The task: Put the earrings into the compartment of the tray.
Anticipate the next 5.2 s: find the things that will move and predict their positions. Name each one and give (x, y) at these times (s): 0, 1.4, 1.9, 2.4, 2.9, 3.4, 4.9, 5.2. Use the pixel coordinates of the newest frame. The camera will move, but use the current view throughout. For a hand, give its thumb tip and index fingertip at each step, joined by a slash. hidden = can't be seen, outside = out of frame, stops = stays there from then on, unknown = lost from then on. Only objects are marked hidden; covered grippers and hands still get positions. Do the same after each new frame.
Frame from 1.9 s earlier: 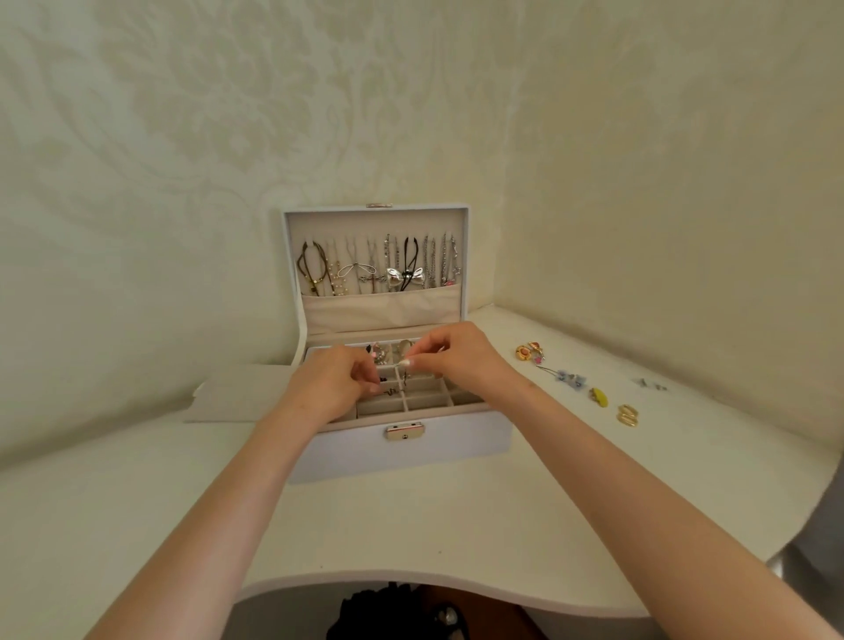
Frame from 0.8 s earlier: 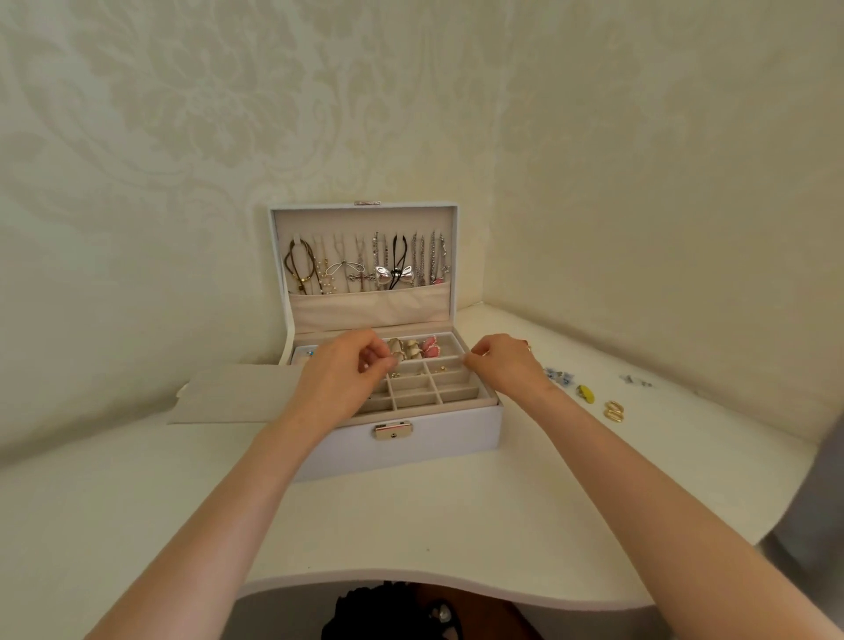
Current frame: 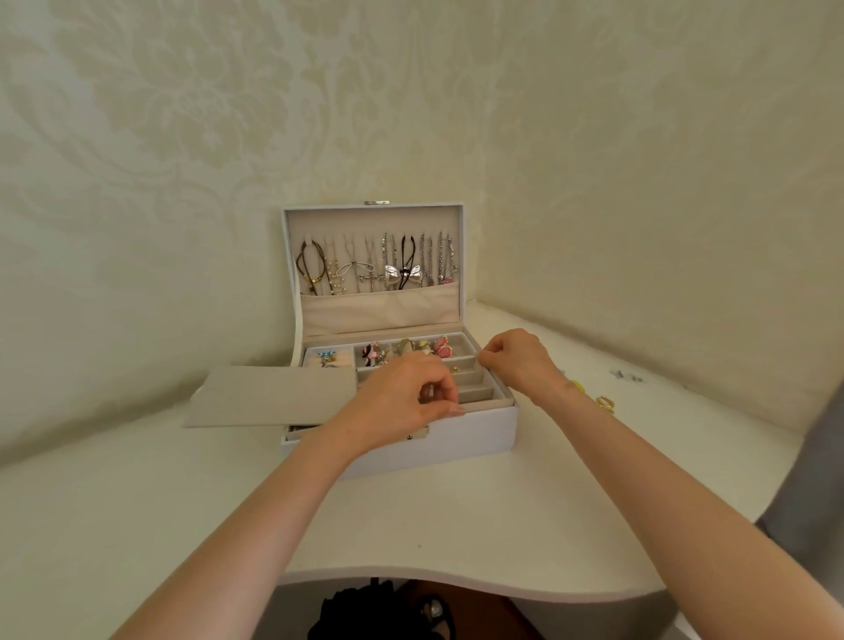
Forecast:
blue flower earring: hidden (508, 329) (482, 334) (439, 338) (425, 380) (439, 386) stops
blue flower earring: hidden (504, 319) (491, 327) (477, 340) (476, 345) (447, 350) hidden hidden
left hand: (464, 411)/(452, 408) (527, 340)/(501, 333) (478, 343)/(477, 335) (439, 344)/(436, 337) (421, 376)/(420, 373) (412, 345)/(418, 346) (414, 375)/(424, 386) (479, 366)/(477, 362)
right hand: (486, 358)/(492, 367) (503, 324)/(504, 326) (492, 326)/(499, 327) (474, 328)/(476, 322) (475, 333)/(474, 324) (445, 353)/(443, 338) (442, 376)/(428, 381) (511, 349)/(505, 346)

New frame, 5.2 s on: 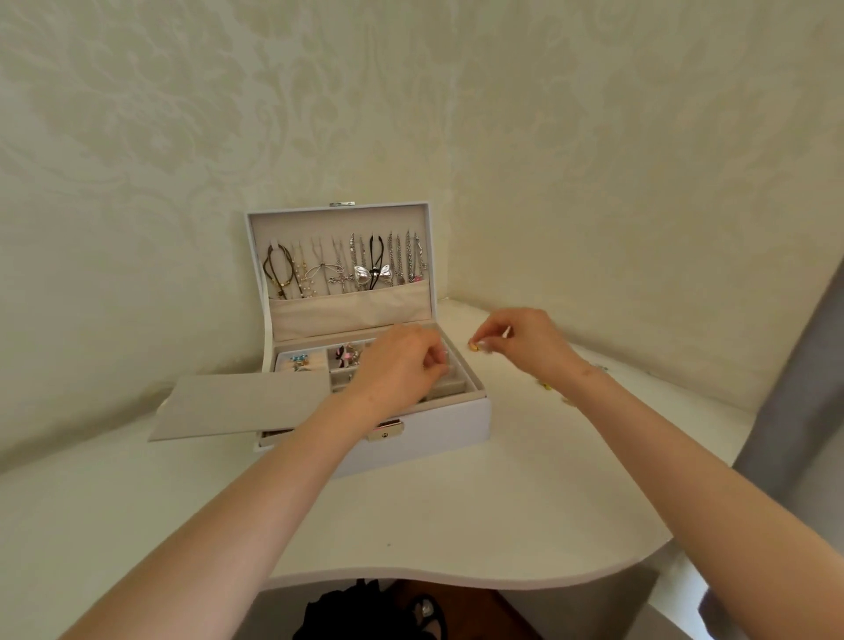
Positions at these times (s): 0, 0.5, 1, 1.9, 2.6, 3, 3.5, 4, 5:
yellow earrings: (545, 385) (524, 366) (504, 348) (442, 379) stops
gold oval hoop earrings: (570, 393) (570, 393) (570, 393) (570, 393) (570, 393) (570, 393) (571, 390) (572, 387) (449, 400)
left hand: (446, 363)/(444, 360) (518, 365)/(518, 352) (500, 338)/(500, 332) (428, 374)/(430, 374) (426, 351)/(428, 351) (518, 364)/(514, 355) (581, 390)/(556, 376) (557, 384)/(559, 370) (467, 340)/(466, 341)
right hand: (479, 345)/(473, 342) (540, 385)/(538, 376) (500, 350)/(505, 336) (460, 359)/(435, 354) (452, 356)/(444, 350) (548, 375)/(538, 360) (574, 389)/(570, 383) (574, 390)/(565, 385) (504, 344)/(499, 337)

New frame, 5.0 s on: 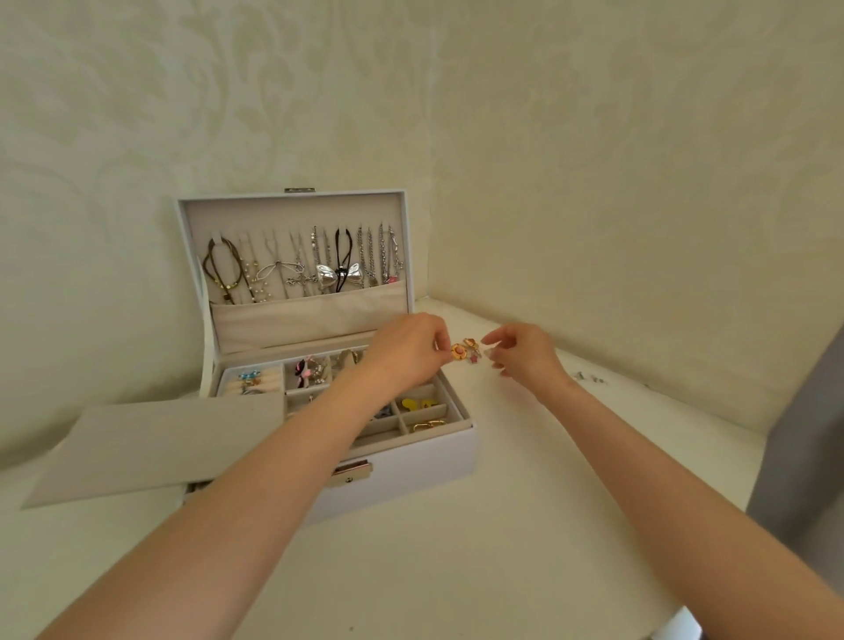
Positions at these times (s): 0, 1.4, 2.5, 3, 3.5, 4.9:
pink gem earrings: (473, 356) (390, 368) (379, 439) stops
orange-gold round earring: (459, 351) hidden (458, 353) (466, 354) (460, 333) (306, 451)
orange-gold round earring: (470, 344) hidden (470, 344) (473, 347) (485, 348) (321, 448)
left hand: (449, 352)/(448, 353) (394, 366)/(394, 369) (461, 342)/(457, 324) (464, 356)/(457, 341) (469, 344)/(460, 327) (318, 451)/(313, 444)
right hand: (491, 353)/(485, 345) (428, 363)/(427, 357) (481, 337)/(467, 325) (466, 346)/(468, 345) (481, 347)/(475, 341) (322, 453)/(320, 436)

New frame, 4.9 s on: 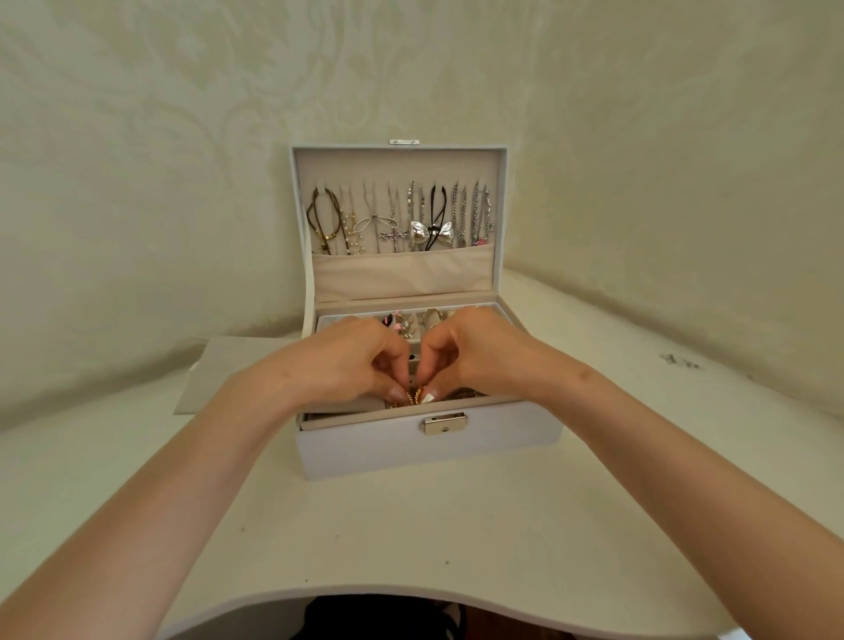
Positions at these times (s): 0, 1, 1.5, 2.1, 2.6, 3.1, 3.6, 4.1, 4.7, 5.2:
beige tray cover flap: (231, 367) (231, 367) (231, 367) (463, 353) (476, 376) stops
small silver stud earrings: (671, 359) (671, 359) (671, 359) (671, 359) (671, 359) (671, 359) (671, 359) (676, 359) (687, 368) (677, 388)
left hand: (412, 399)/(410, 392) (378, 391)/(361, 384) (354, 483)/(301, 433) (468, 459)/(423, 379) (481, 433)/(475, 387) (649, 424)/(658, 382) (663, 380)/(643, 333) (676, 369)/(668, 354) (656, 357)/(667, 357) (644, 378)/(648, 370)
right hand: (416, 402)/(415, 386) (428, 342)/(435, 343) (547, 342)/(537, 332) (556, 358)/(539, 358) (535, 366)/(527, 347) (643, 358)/(641, 344) (709, 386)/(703, 355) (684, 370)/(676, 366) (693, 372)/(675, 369) (686, 397)/(666, 390)

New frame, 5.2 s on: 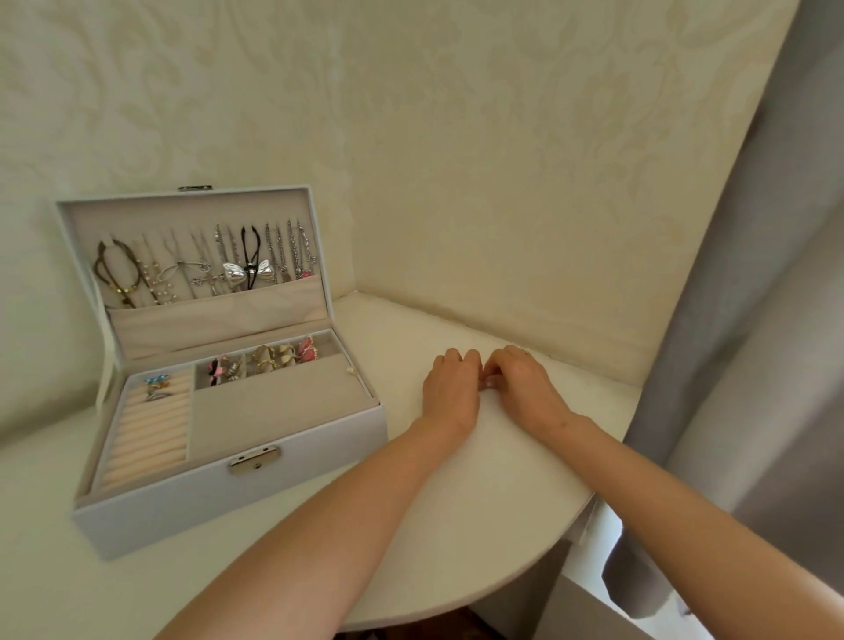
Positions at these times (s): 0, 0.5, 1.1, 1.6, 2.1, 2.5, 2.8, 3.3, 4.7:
small silver stud earrings: (483, 379) (419, 354) (284, 395) (279, 403) stops
tiny stud earrings: hidden hidden hidden hidden hidden (464, 378) (464, 378) (438, 380) (452, 387)
left hand: (466, 374)/(471, 366) (411, 336)/(412, 334) (295, 388)/(296, 386) (319, 357)/(325, 354) (452, 401)/(457, 385) (445, 417)/(422, 377) (444, 413)/(411, 371) (443, 400)/(381, 365) (445, 413)/(438, 363)
right hand: (505, 383)/(489, 381) (451, 345)/(433, 348) (332, 378)/(321, 378) (373, 346)/(359, 342) (481, 372)/(473, 363) (480, 391)/(471, 349) (476, 396)/(473, 370) (437, 389)/(434, 372) (468, 390)/(445, 382)

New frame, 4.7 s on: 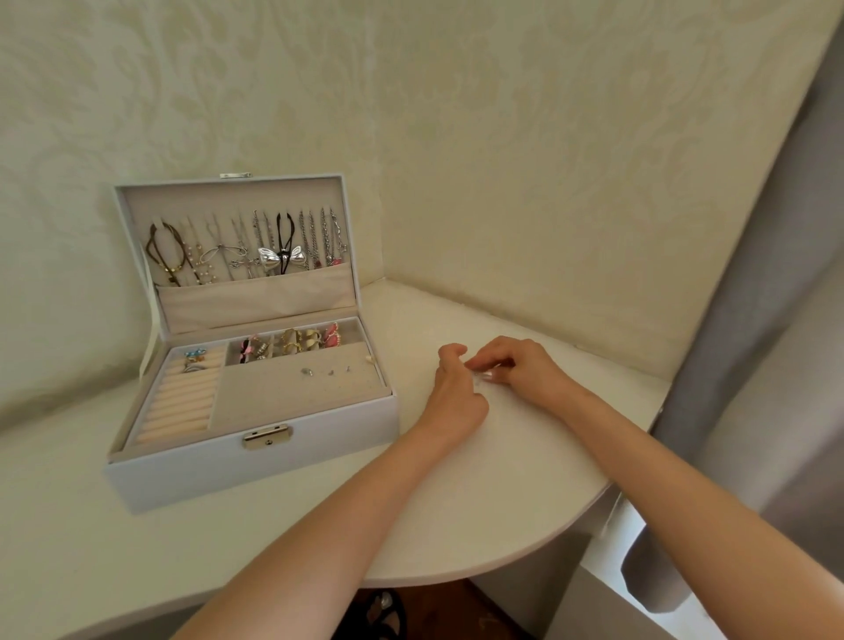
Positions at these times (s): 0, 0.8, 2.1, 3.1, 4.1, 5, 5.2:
tiny stud earrings: (475, 372) (467, 375) (478, 383) (457, 349) (361, 357) (360, 365) (360, 365)
left hand: (467, 397)/(462, 348) (464, 382)/(461, 377) (461, 375)/(466, 364) (424, 338)/(428, 328) (343, 346)/(339, 344) (437, 413)/(427, 407) (432, 408)/(427, 401)
right hand: (491, 376)/(469, 367) (468, 378)/(472, 370) (491, 380)/(481, 383) (466, 348)/(464, 353) (364, 355)/(362, 350) (456, 382)/(467, 378) (460, 376)/(471, 375)

